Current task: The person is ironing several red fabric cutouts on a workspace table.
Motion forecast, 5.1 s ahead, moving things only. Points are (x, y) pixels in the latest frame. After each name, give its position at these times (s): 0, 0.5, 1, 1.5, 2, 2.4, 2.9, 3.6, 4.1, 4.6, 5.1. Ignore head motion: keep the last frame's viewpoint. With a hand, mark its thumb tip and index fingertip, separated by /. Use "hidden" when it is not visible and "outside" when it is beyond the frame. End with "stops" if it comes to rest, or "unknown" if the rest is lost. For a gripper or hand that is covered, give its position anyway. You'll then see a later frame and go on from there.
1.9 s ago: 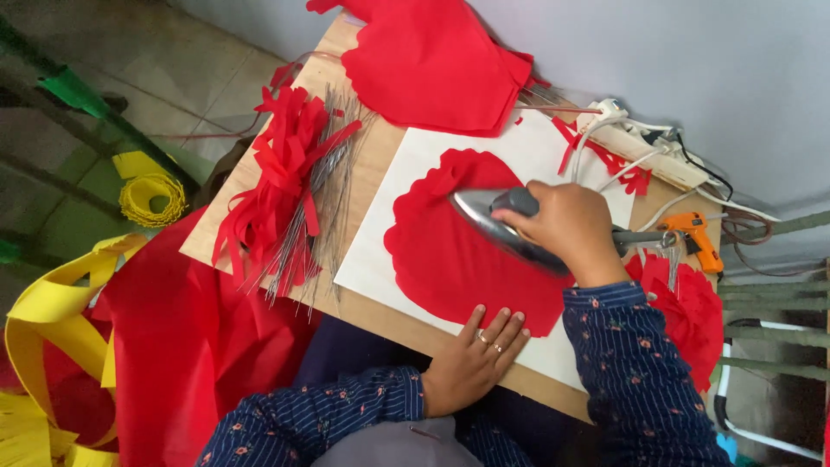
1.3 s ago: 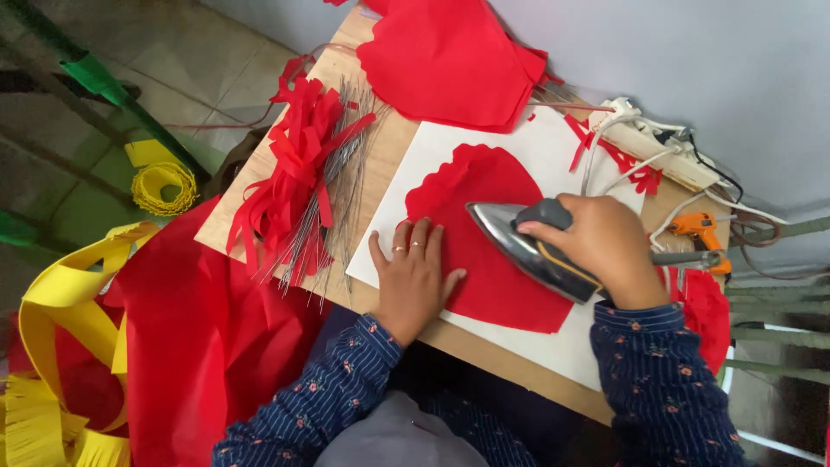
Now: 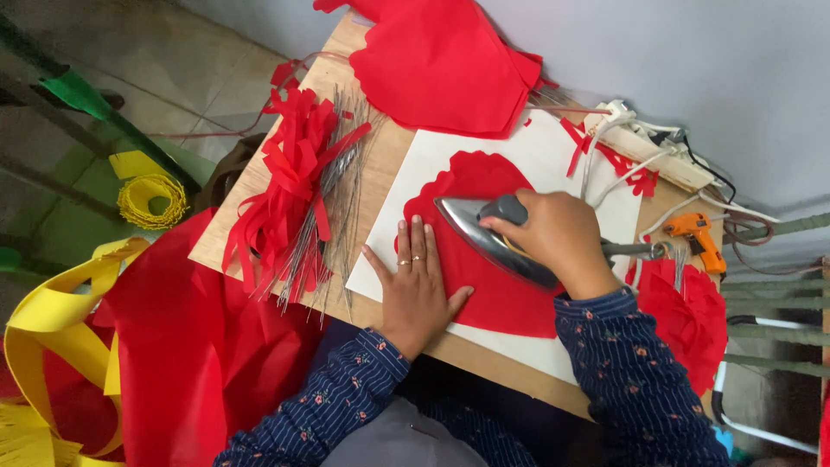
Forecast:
grey and silver clothes iron: (506, 237) (528, 233) (521, 228) (520, 251) (560, 240) (531, 260) (561, 243) (545, 211) (540, 246) (618, 271) (552, 296)
left hand: (474, 286)/(430, 229) (469, 280)/(437, 230) (471, 284)/(434, 231) (471, 273)/(440, 219) (469, 270)/(441, 218) (467, 271)/(441, 219) (466, 271)/(431, 215) (465, 268)/(441, 217) (475, 275)/(441, 217) (470, 291)/(432, 219) (426, 281)/(445, 238)
right hand: (490, 223)/(523, 219) (515, 214)/(549, 215) (508, 207)/(540, 209) (508, 229)/(540, 233) (544, 213)/(576, 222) (518, 243)/(549, 239) (547, 220)/(579, 229) (534, 187)/(564, 194) (531, 222)/(561, 223) (616, 237)/(640, 255) (538, 280)/(575, 279)

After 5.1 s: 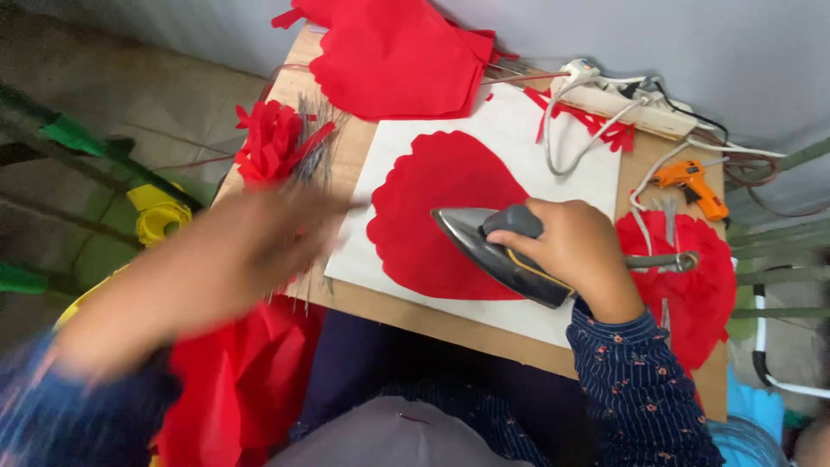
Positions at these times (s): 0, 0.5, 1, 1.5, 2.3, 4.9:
grey and silver clothes iron: (508, 252) (494, 237) (491, 267) (482, 224) (540, 279) (666, 224)
left hand: (340, 236)/(365, 198) (463, 168)/(480, 154) (459, 170)/(479, 152) (457, 169)/(478, 152) (458, 169)/(466, 141) unknown
right hand: (490, 237)/(532, 232) (476, 225)/(501, 210) (472, 286)/(486, 261) (468, 228)/(489, 205) (543, 295)/(566, 265) (708, 251)/(666, 265)

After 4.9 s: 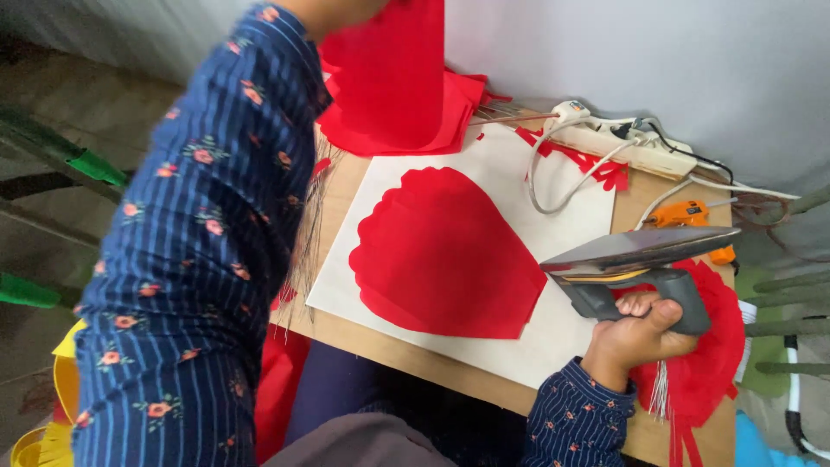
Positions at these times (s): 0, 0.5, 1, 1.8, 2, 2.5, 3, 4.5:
grey and silver clothes iron: (635, 270) (618, 269) (609, 277) stops
red scalloped fabric petal: hidden hidden hidden (390, 86) (369, 91) (313, 101) (388, 77) (382, 104)
right hand: (675, 300)/(639, 313) (654, 298)/(631, 305) (647, 309)/(638, 315) (638, 310)/(625, 316) (638, 310)/(625, 313) (637, 309)/(624, 312) (638, 311)/(625, 320) (636, 311)/(621, 313)

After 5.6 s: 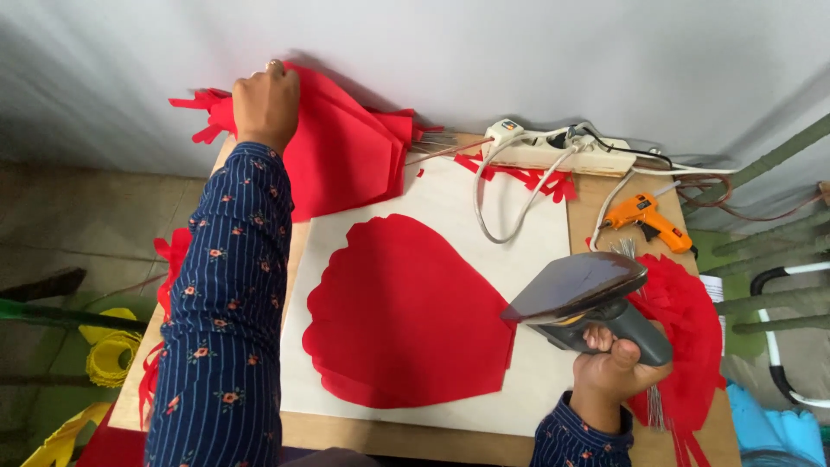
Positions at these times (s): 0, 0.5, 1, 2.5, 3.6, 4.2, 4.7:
grey and silver clothes iron: (584, 302) (583, 299) (578, 292) (397, 307) (391, 276) (414, 312) (477, 287)
red scalloped fabric petal: (331, 145) (332, 144) (315, 151) stops
left hand: (272, 89)/(281, 91) (282, 102)/(285, 78) (404, 427)/(415, 377) (383, 351)/(342, 306) (381, 352)/(340, 305) (379, 352)/(346, 305) (373, 351)/(340, 304)
right hand: (625, 334)/(608, 340) (625, 333)/(606, 341) (620, 322)/(621, 325) (377, 286)/(408, 274) (373, 258)/(404, 247) (393, 292)/(426, 275) (458, 262)/(493, 259)

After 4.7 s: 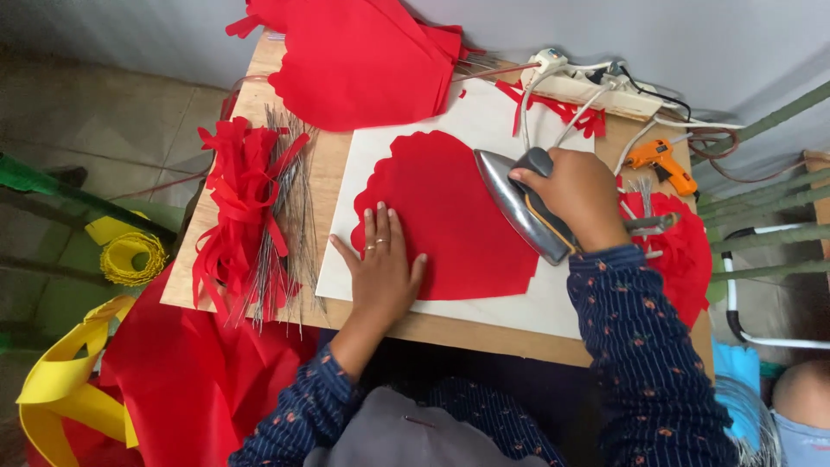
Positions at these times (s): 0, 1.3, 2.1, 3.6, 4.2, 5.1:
grey and silver clothes iron: (529, 201) (506, 275) (472, 273) (484, 242) (473, 264) (465, 256)
left hand: (422, 257)/(391, 213) (412, 196)/(431, 169) (406, 194)/(431, 159) (409, 164)/(435, 153) (411, 174)/(435, 157) (406, 179)/(426, 156)
right hand: (516, 175)/(546, 177) (498, 291)/(508, 263) (457, 293)/(485, 270) (470, 242)/(497, 220) (457, 280)/(471, 253) (452, 272)/(463, 243)

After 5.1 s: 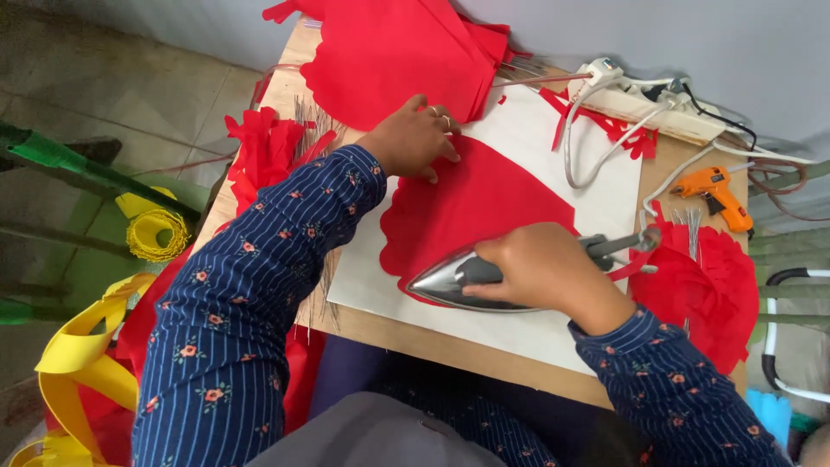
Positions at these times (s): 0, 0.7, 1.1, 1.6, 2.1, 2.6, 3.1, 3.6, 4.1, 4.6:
grey and silver clothes iron: (485, 275) (479, 282) (500, 220) (516, 274) (517, 243) (601, 263) (629, 239) (529, 268) (540, 230) (511, 259)
red scalloped fabric petal: (472, 218) (472, 218) (472, 218) (472, 218) (474, 225) (482, 228) (499, 261) (486, 291) stops
left hand: (433, 182)/(455, 160) (423, 190)/(457, 161) (422, 186)/(454, 149) (424, 185)/(456, 144) (417, 184)/(421, 136) (435, 211)/(444, 191) (509, 353)/(513, 292) (487, 343)/(487, 291) (483, 342)/(484, 288) (480, 327)/(452, 263)
right hand: (470, 292)/(485, 260) (463, 303)/(478, 273) (483, 233)/(514, 215) (499, 295)/(522, 274) (502, 251)/(521, 228) (617, 275)/(644, 255) (634, 225)/(664, 229) (515, 254)/(547, 243) (526, 203)/(561, 207) (497, 235)/(531, 234)

